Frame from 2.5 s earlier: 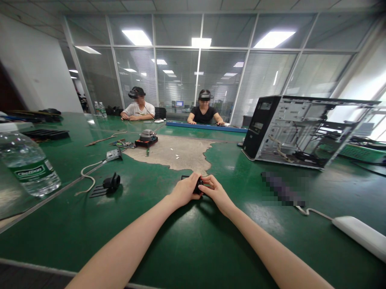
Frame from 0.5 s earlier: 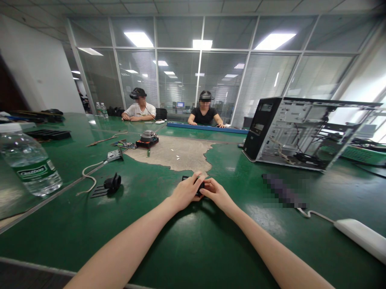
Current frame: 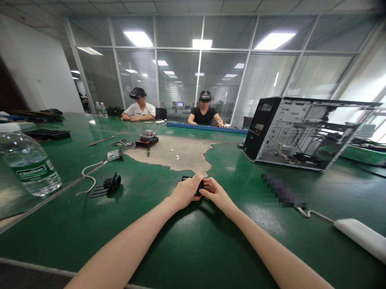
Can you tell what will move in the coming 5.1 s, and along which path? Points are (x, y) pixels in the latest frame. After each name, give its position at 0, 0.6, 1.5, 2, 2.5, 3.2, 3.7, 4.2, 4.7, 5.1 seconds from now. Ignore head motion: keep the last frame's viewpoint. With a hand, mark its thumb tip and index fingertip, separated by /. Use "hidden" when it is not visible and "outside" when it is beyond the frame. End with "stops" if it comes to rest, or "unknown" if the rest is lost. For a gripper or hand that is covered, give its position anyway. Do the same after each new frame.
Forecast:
left hand: (199, 196)/(205, 181) (200, 195)/(204, 182) (200, 196)/(205, 181) (200, 196)/(205, 179) (200, 195)/(205, 179) (200, 196)/(205, 178) (206, 196)/(204, 177) (210, 201)/(208, 180) (204, 198)/(206, 181) (206, 194)/(204, 179)
right hand: (200, 190)/(202, 184) (201, 189)/(201, 183) (201, 188)/(203, 183) (201, 189)/(202, 183) (201, 189)/(202, 182) (201, 187)/(202, 183) (202, 185)/(200, 184) (205, 180)/(206, 186) stops

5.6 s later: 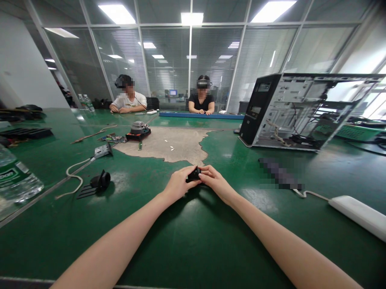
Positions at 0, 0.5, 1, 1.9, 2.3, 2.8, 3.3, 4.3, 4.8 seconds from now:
left hand: (200, 182)/(198, 166) (198, 185)/(196, 165) (197, 183)/(193, 166) (198, 185)/(191, 173) stops

